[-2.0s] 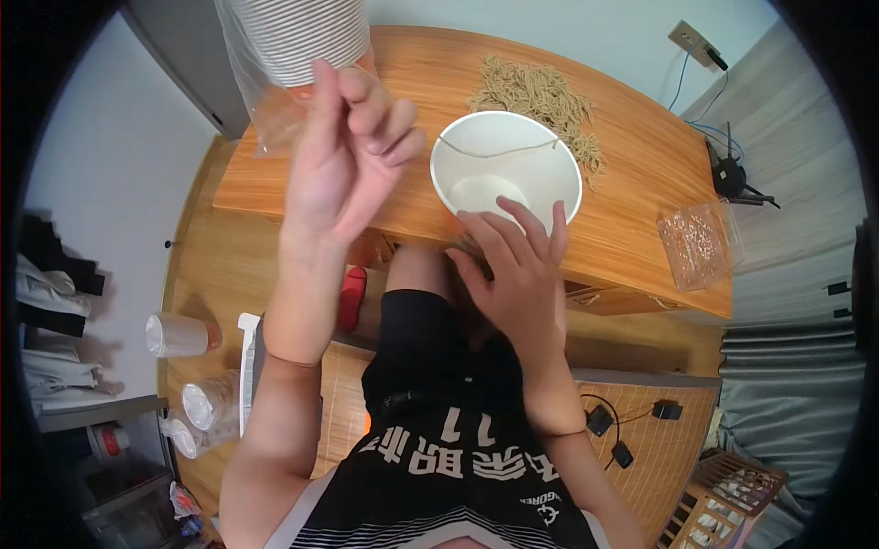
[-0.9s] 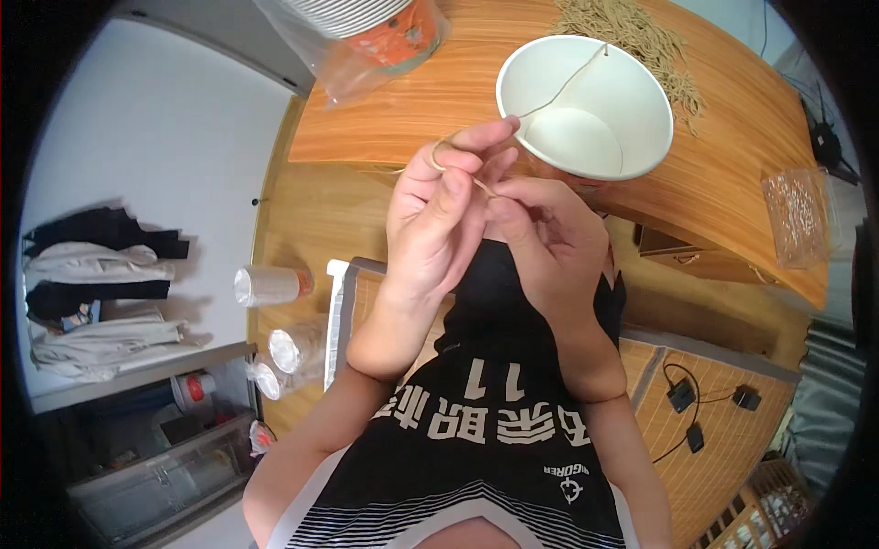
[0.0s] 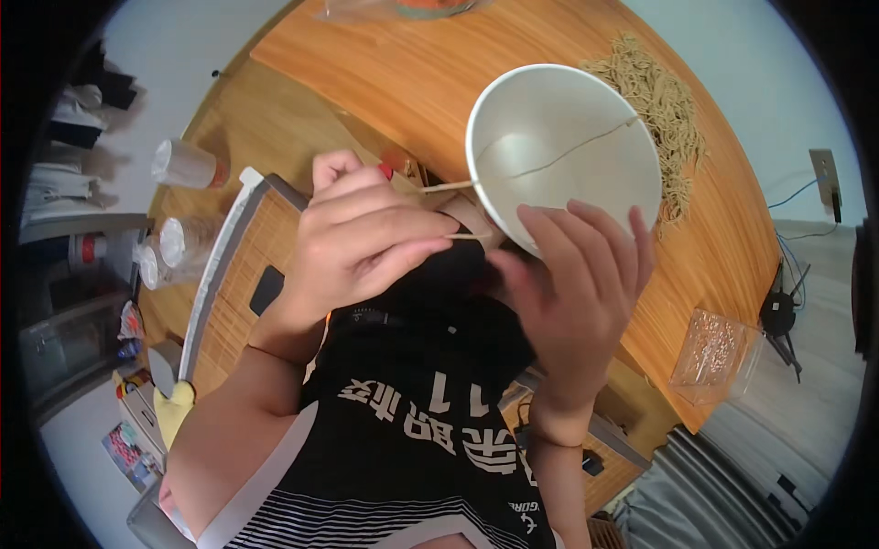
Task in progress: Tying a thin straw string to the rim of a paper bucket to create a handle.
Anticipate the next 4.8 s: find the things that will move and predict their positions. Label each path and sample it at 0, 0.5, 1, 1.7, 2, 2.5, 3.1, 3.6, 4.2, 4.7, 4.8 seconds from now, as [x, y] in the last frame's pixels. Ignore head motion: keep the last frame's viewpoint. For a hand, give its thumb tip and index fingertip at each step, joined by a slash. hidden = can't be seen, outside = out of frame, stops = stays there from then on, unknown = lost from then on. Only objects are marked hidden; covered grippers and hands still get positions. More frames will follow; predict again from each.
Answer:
orange paper bucket with white interior: [556, 162] [526, 165] [521, 152] [525, 150] [546, 160] [553, 152] [560, 164] [560, 164] [554, 169] [549, 166] [545, 167]
thin straw string: [467, 184] [454, 120] [435, 115] [445, 113] [481, 139] [469, 148] [475, 162] [553, 244] [536, 251] [546, 248] [549, 254]
left hand: [445, 242]/[439, 227] [443, 212]/[446, 199] [440, 205]/[441, 201] [454, 208]/[447, 203] [484, 235]/[468, 228] [472, 234]/[454, 224] [454, 182]/[452, 133] [499, 297]/[521, 305] [465, 243]/[467, 237] [460, 242]/[469, 233] [439, 233]/[449, 220]
right hand: [517, 245]/[531, 222] [530, 213]/[535, 210] [512, 202]/[518, 199] [508, 216]/[517, 212] [530, 215]/[534, 210] [515, 215]/[512, 202] [527, 229]/[516, 207] [493, 284]/[505, 274] [472, 264]/[476, 258] [496, 272]/[497, 265] [515, 271]/[517, 263]

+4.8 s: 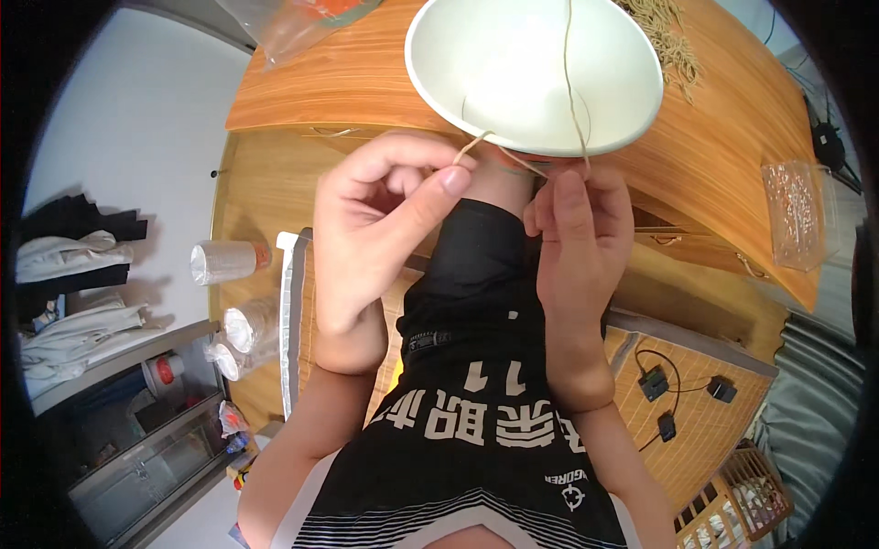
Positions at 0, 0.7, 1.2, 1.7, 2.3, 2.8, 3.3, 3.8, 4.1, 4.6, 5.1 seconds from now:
orange paper bucket with white interior: [533, 74] [533, 85] [532, 86] [534, 83] [533, 81] [529, 84] [524, 91] [532, 88] [529, 91] [533, 88] [538, 92]
thin straw string: [582, 145] [590, 150] [566, 152] [565, 147] [554, 141] [557, 141] [551, 143] [568, 140] [566, 144] [573, 137] [579, 138]
left hand: [456, 177]/[460, 159] [476, 182]/[474, 173] [503, 188]/[501, 160] [502, 199]/[448, 157] [472, 186]/[464, 169] [478, 184]/[471, 181] [476, 184]/[447, 148] [487, 192]/[488, 157] [478, 199]/[480, 176] [463, 180]/[477, 155] [499, 196]/[481, 180]
right hand: [558, 183]/[557, 176] [527, 207]/[538, 190] [521, 205]/[534, 190] [511, 209]/[529, 192] [498, 194]/[494, 171] [497, 175]/[485, 156] [520, 241]/[547, 239] [516, 207]/[515, 183] [508, 202]/[511, 176] [516, 189]/[517, 167] [513, 195]/[521, 180]

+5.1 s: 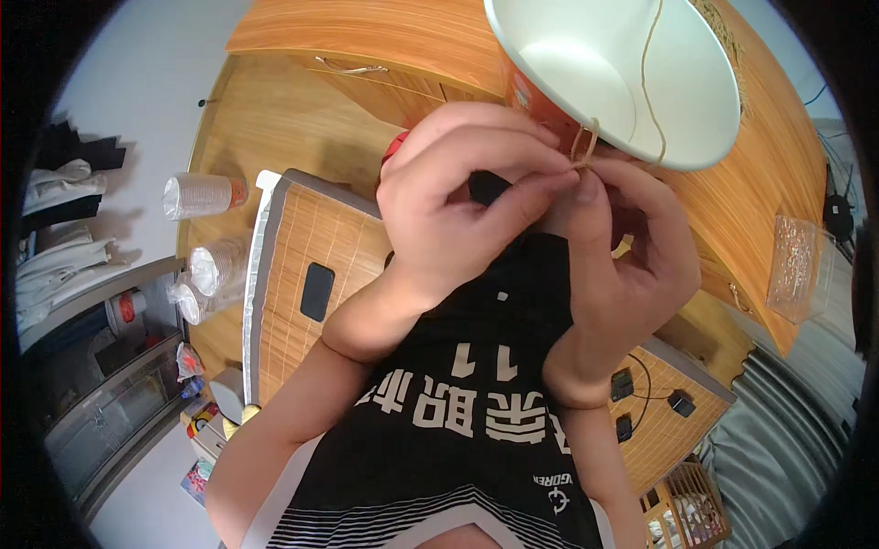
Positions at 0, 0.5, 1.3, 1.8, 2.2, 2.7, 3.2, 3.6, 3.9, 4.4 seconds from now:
orange paper bucket with white interior: [610, 78] [608, 78] [617, 74] [613, 68] [613, 73] [627, 67] [674, 66] [650, 74] [635, 72] [623, 80]
thin straw string: [663, 144] [662, 140] [669, 143] [665, 132] [664, 139] [672, 146] [674, 122] [634, 116] [622, 129] [644, 154]
left hand: [555, 175]/[547, 153] [561, 182]/[571, 160] [547, 170]/[566, 103] [571, 182]/[579, 133] [567, 143]/[563, 118] [613, 200]/[664, 145] [584, 170]/[652, 142] [567, 139]/[555, 116] [538, 128]/[516, 130] [536, 126]/[499, 177]
right hand: [574, 179]/[590, 167] [585, 177]/[599, 163] [582, 169]/[594, 156] [597, 173]/[610, 165] [618, 190]/[636, 184] [635, 200]/[647, 192] [649, 157]/[658, 144] [592, 171]/[615, 132] [589, 161]/[606, 146] [590, 179]/[601, 173]

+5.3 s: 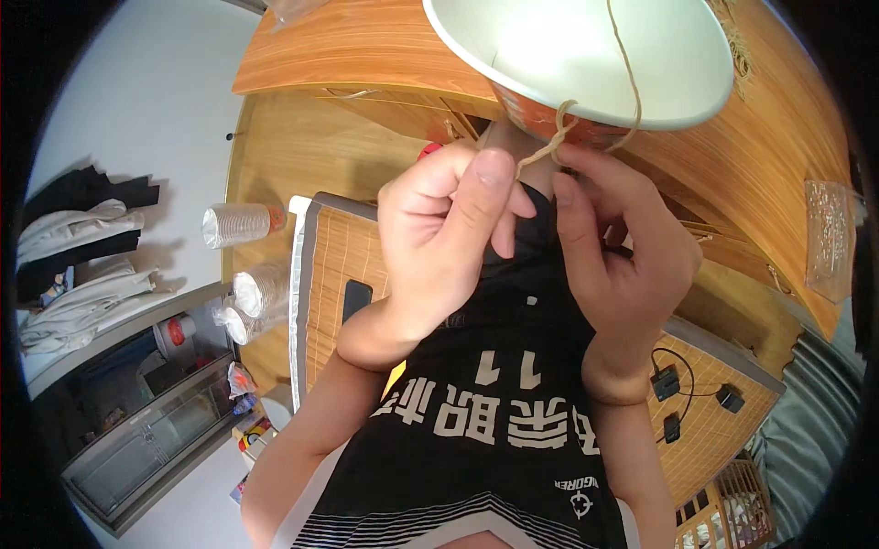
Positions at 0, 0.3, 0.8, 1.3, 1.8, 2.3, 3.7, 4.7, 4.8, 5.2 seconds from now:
left hand: [496, 157]/[517, 201] [501, 179]/[488, 159] [498, 179]/[482, 167] [489, 160]/[519, 228] [508, 185]/[539, 266] [539, 199]/[519, 176] [532, 148]/[570, 203] [580, 230]/[575, 206] [565, 227]/[563, 209] [524, 195]/[561, 201]
right hand: [567, 176]/[571, 152] [566, 180]/[567, 160] [568, 177]/[570, 162] [578, 207]/[582, 180] [546, 207]/[519, 178] [530, 211]/[546, 190] [637, 281]/[587, 221] [555, 225]/[585, 223] [552, 227]/[583, 210] [551, 195]/[534, 144]

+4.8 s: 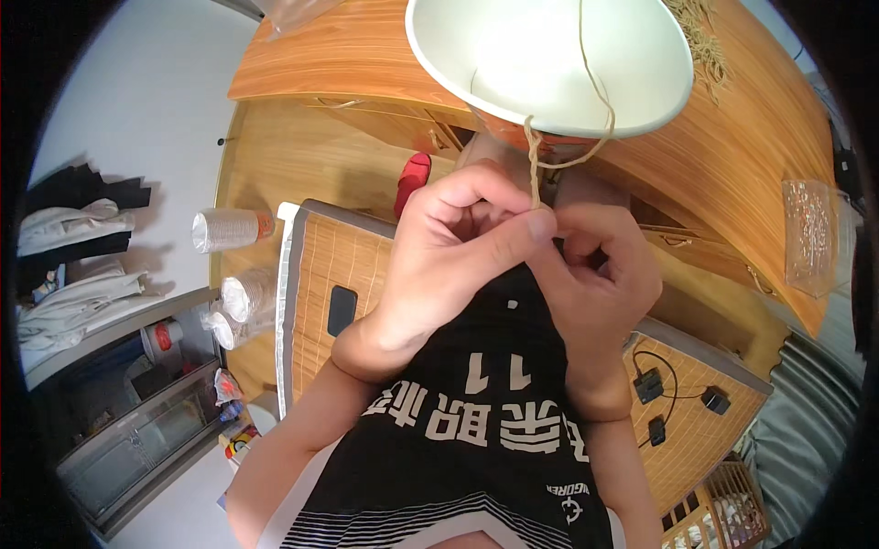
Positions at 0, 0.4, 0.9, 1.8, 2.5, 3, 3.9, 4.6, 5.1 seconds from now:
orange paper bucket with white interior: [548, 65] [548, 66] [548, 72] [542, 60] [547, 61] [548, 59] [548, 56] [546, 54] [538, 35]
thin straw string: [599, 145] [596, 141] [598, 149] [573, 119] [577, 118] [567, 110] [546, 114] [565, 114] [557, 98]
left hand: [537, 231]/[535, 215] [499, 202]/[533, 208] [506, 241]/[496, 198] [475, 186]/[512, 203] [508, 198]/[489, 171] [471, 183]/[491, 206] [504, 206]/[525, 219] [536, 214]/[536, 214] [530, 218]/[522, 215]
right hand: [526, 232]/[555, 216] [523, 202]/[510, 156] [499, 195]/[510, 183] [514, 164]/[494, 145] [502, 180]/[518, 162] [525, 156]/[533, 132] [557, 138]/[563, 127] [570, 149]/[581, 136] [547, 113]/[547, 110]

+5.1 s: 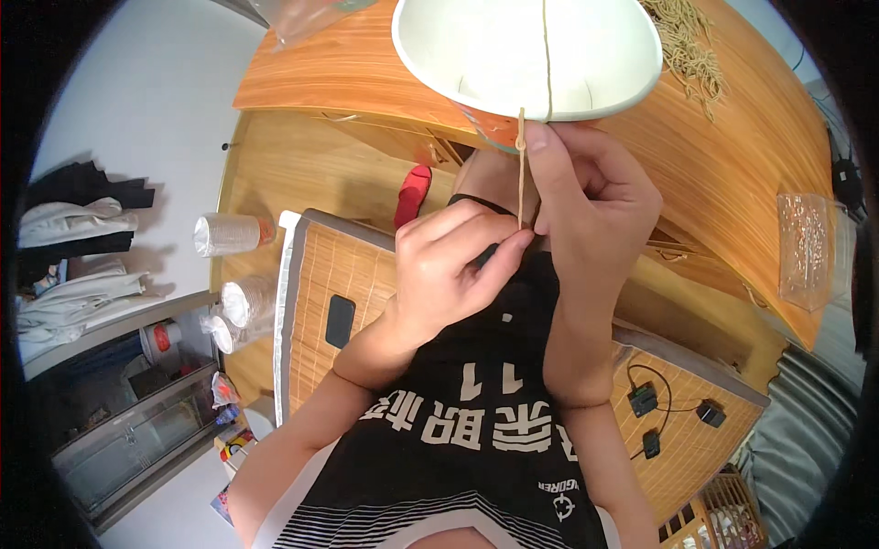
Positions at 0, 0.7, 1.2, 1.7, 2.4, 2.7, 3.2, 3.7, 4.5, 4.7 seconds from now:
orange paper bucket with white interior: [527, 55] [521, 47] [527, 48] [570, 48] [552, 55] [541, 50] [525, 42] [522, 39] [521, 40] [509, 38]
thin straw string: [545, 118] [544, 110] [560, 126] [548, 120] [619, 130] [610, 122] [607, 131] [578, 133] [575, 126] [561, 121]
left hand: [518, 235]/[510, 232] [498, 222]/[493, 215] [454, 142]/[438, 108] [521, 114]/[516, 106] [448, 89]/[448, 80] [412, 59]/[406, 57] [403, 42]/[398, 48] [383, 17]/[381, 37] outside/[375, 15] [366, 23]/[365, 29]
right hand: [533, 134]/[535, 130] [523, 121]/[511, 124] [553, 143]/[545, 143] [530, 157]/[539, 146] [600, 149]/[608, 139] [592, 140]/[598, 132] [586, 160]/[601, 154] [555, 174]/[576, 165] [613, 189]/[629, 202] [606, 191]/[623, 204]

